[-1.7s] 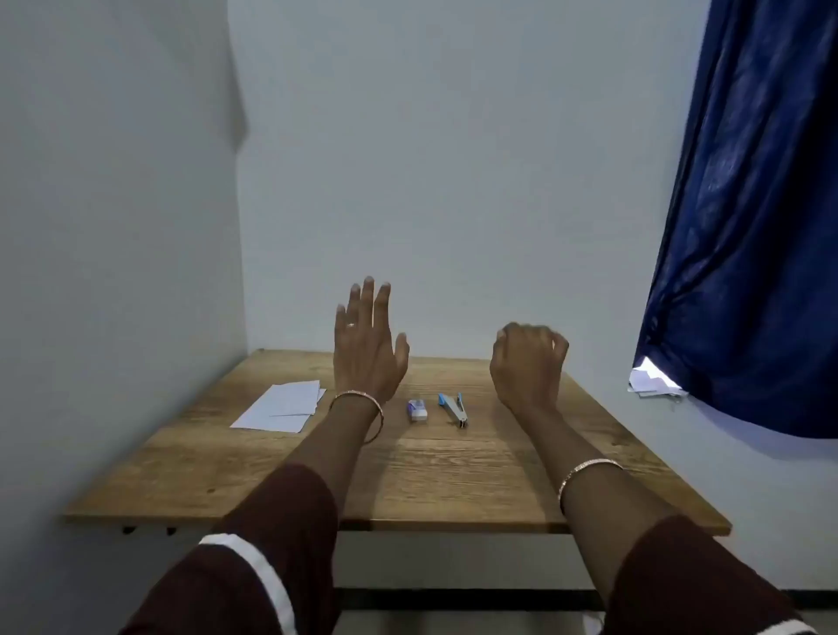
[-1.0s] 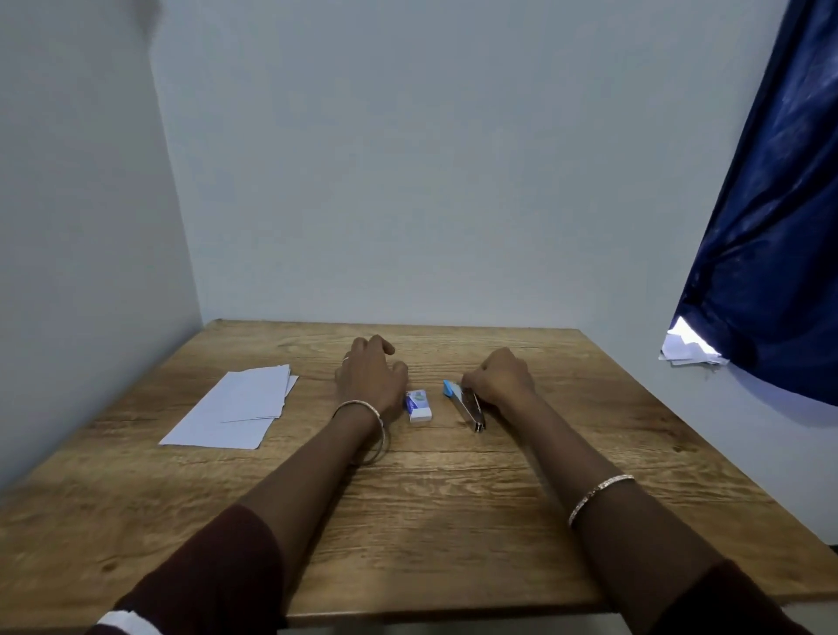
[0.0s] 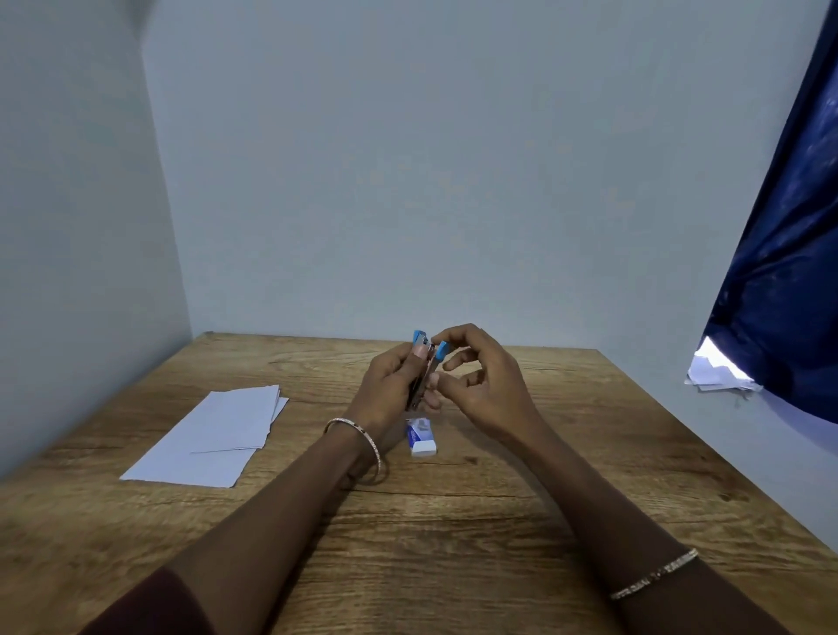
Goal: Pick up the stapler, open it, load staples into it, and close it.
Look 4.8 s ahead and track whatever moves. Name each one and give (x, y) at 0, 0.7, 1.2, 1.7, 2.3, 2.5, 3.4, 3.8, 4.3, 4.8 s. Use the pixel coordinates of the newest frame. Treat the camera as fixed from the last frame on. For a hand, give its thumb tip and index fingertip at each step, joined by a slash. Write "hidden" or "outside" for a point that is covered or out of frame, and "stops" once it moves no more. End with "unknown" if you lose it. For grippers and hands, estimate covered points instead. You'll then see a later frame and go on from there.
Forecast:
blue and silver stapler: (424, 368) (433, 381) (428, 380) (406, 374) (440, 394) (421, 406) (409, 413) (408, 409) (403, 405) (403, 412)
left hand: (424, 346)/(441, 363) (433, 364)/(430, 395) (422, 348)/(436, 377) (378, 326)/(398, 336) (423, 334)/(465, 375) (433, 357)/(463, 382) (416, 358)/(434, 376) (409, 352)/(433, 373) (411, 351)/(436, 376) (414, 355)/(440, 377)
right hand: (433, 374)/(437, 345) (418, 402)/(444, 372) (416, 401)/(449, 376) (448, 349)/(460, 345) (478, 343)/(477, 334) (459, 346)/(458, 337) (419, 369)/(430, 363) (416, 376)/(427, 355) (427, 361)/(425, 356) (417, 386)/(424, 380)

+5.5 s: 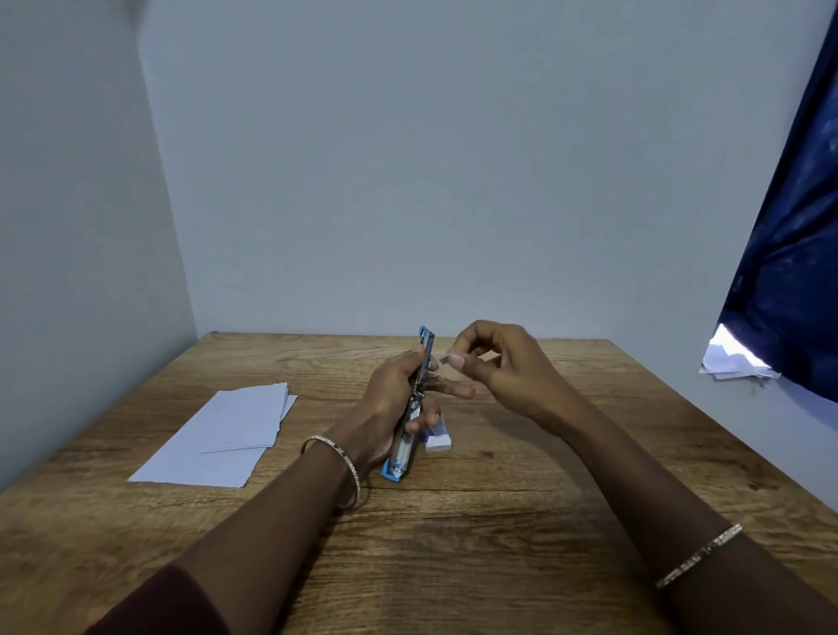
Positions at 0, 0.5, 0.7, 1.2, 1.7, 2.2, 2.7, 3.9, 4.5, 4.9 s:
blue and silver stapler: (412, 405) (392, 399) (391, 401) (388, 400) (391, 406) (395, 404) (391, 401) (389, 407) stops
small blue and white staple box: (437, 436) (437, 436) (437, 436) (437, 436) (446, 391) (445, 376) (432, 370) (433, 381) (435, 390) (433, 390)
short gray staple strip: (444, 359) (482, 400) hidden hidden hidden hidden hidden hidden hidden hidden
left hand: (419, 348)/(440, 369) (405, 337)/(405, 360) (413, 354)/(400, 370) (410, 361)/(403, 361) (429, 378)/(431, 371) (445, 376)/(432, 363) (421, 357)/(412, 366) (419, 358)/(411, 366) (422, 367)/(419, 372) (420, 367)/(416, 374)
right hand: (449, 357)/(456, 360) (488, 398)/(477, 391) (495, 402)/(482, 402) (448, 410)/(445, 384) (443, 416)/(443, 378) (450, 401)/(455, 370) (442, 402)/(455, 389) (454, 396)/(440, 386) (455, 406)/(441, 399) (453, 406)/(437, 396)

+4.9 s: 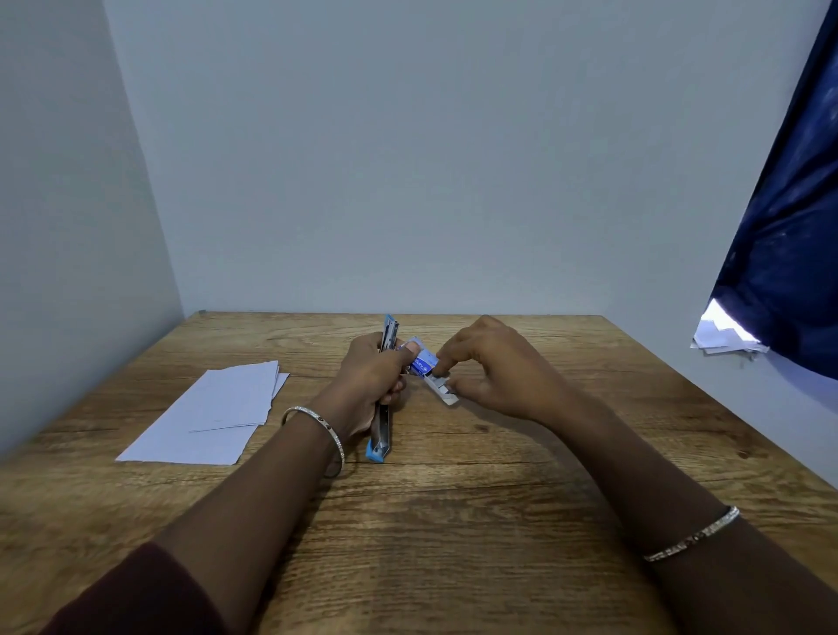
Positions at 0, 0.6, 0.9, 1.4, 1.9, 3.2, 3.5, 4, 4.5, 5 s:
small blue and white staple box: (427, 365) (429, 369) (430, 372) (430, 374) (427, 372) (427, 374) (416, 356) (421, 349) (429, 349) (438, 350)
shiny staple strip: hidden hidden hidden hidden hidden (443, 355) (459, 337) hidden hidden hidden
left hand: (413, 344)/(410, 351) (415, 347)/(409, 353) (417, 348)/(409, 351) (419, 353)/(411, 356) (413, 355)/(411, 361) (413, 354)/(409, 364) (395, 340)/(395, 346) (408, 336)/(405, 341) (423, 338)/(418, 347) (441, 342)/(425, 346)
right hand: (447, 382)/(431, 372) (450, 378)/(437, 375) (446, 384)/(428, 381) (445, 389)/(437, 385) (447, 373)/(444, 370) (440, 365)/(439, 352) (459, 338)/(459, 340) (448, 351)/(449, 350) (447, 353)/(447, 344) (448, 340)/(451, 337)

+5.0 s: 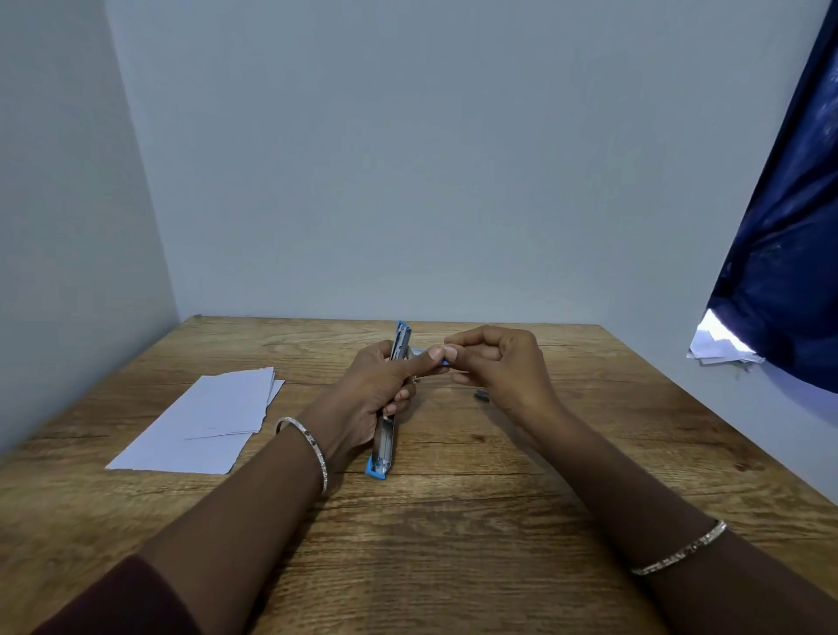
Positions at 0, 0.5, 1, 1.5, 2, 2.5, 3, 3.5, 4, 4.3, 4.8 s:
blue and silver stapler: (389, 401) (388, 402) (391, 406) (402, 406) (422, 410) (433, 414) (443, 416) (448, 417) (450, 425) (446, 428) (432, 424)
small blue and white staple box: (436, 360) (442, 356) (521, 390) (515, 413) (515, 413) (515, 413) (515, 413) (515, 413) (515, 413) hidden hidden
shiny staple strip: hidden hidden hidden (533, 353) (432, 358) (431, 367) (434, 363) (436, 363) (441, 372) stops
left hand: (439, 351)/(423, 354) (442, 359)/(429, 361) (404, 342)/(430, 365) (407, 337)/(429, 354) (415, 344)/(443, 356) (424, 349)/(444, 353) (429, 347)/(459, 361) (427, 349)/(459, 363) (434, 363)/(466, 376) (439, 360)/(470, 371) (445, 375)/(476, 377)
right hand: (446, 349)/(449, 346) (452, 346)/(451, 343) (527, 372)/(525, 371) (532, 364)/(534, 355) (439, 364)/(437, 355) (438, 373)/(437, 365) (441, 372)/(444, 361) (439, 373)/(442, 363) (445, 390)/(445, 379) (445, 379)/(454, 371) (450, 373)/(448, 366)

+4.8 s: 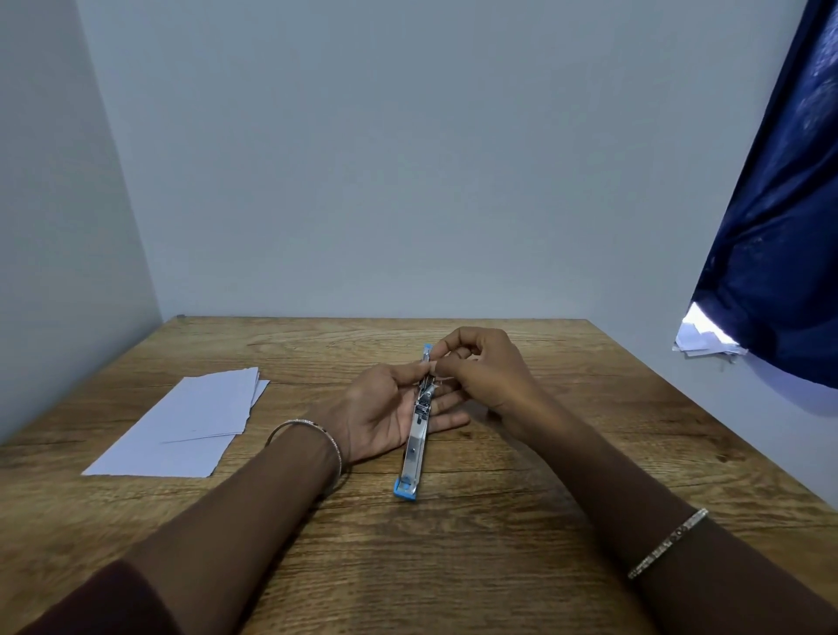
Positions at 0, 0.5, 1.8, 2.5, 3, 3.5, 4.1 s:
blue and silver stapler: (419, 422) (415, 417) (414, 409) (396, 390) (409, 341) stops
left hand: (432, 372)/(463, 374) (418, 370)/(448, 369) (423, 363)/(453, 354) (388, 339)/(414, 335) (398, 335)/(425, 322) (427, 315)/(435, 328) (425, 328)/(433, 328)
right hand: (436, 370)/(435, 363) (446, 359)/(421, 356) (416, 354)/(420, 354) (428, 386)/(407, 346) (409, 355)/(417, 345) (411, 361)/(404, 344) (414, 364)/(406, 346)

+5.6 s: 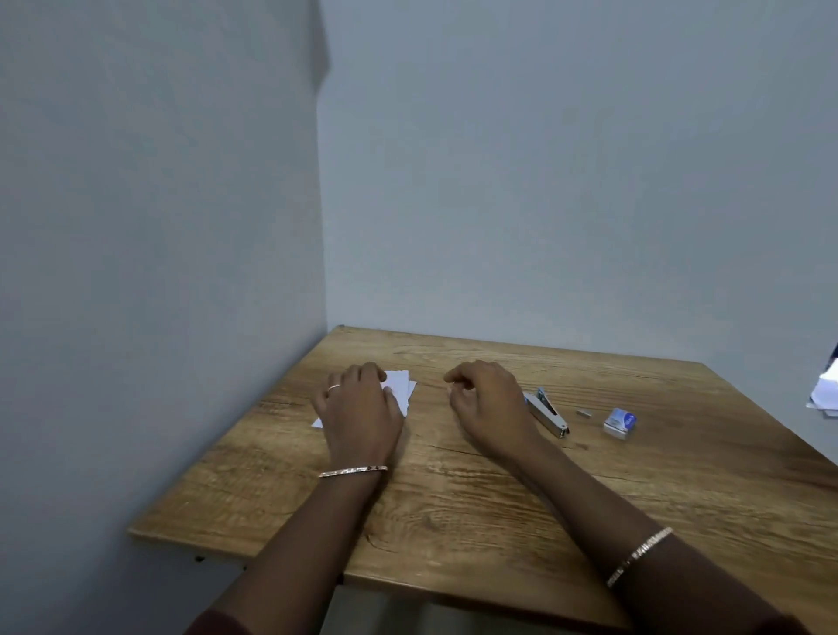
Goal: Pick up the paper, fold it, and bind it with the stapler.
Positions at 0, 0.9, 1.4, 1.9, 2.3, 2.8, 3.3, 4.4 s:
small white paper: (397, 389) (394, 380) (497, 362) (535, 388) (541, 395) stops
left hand: (384, 387)/(382, 375) (369, 388)/(367, 398) (476, 366)/(465, 373) (514, 358)/(511, 353) (514, 369)/(521, 364) (520, 373)/(510, 365) (528, 377)/(521, 368) (517, 375)/(530, 364)
right hand: (454, 390)/(444, 381) (397, 409)/(399, 389) (513, 340)/(507, 346) (547, 366)/(547, 360) (551, 373)/(548, 368) (556, 378)/(544, 373) (538, 365)/(539, 371) (547, 370)/(541, 365)

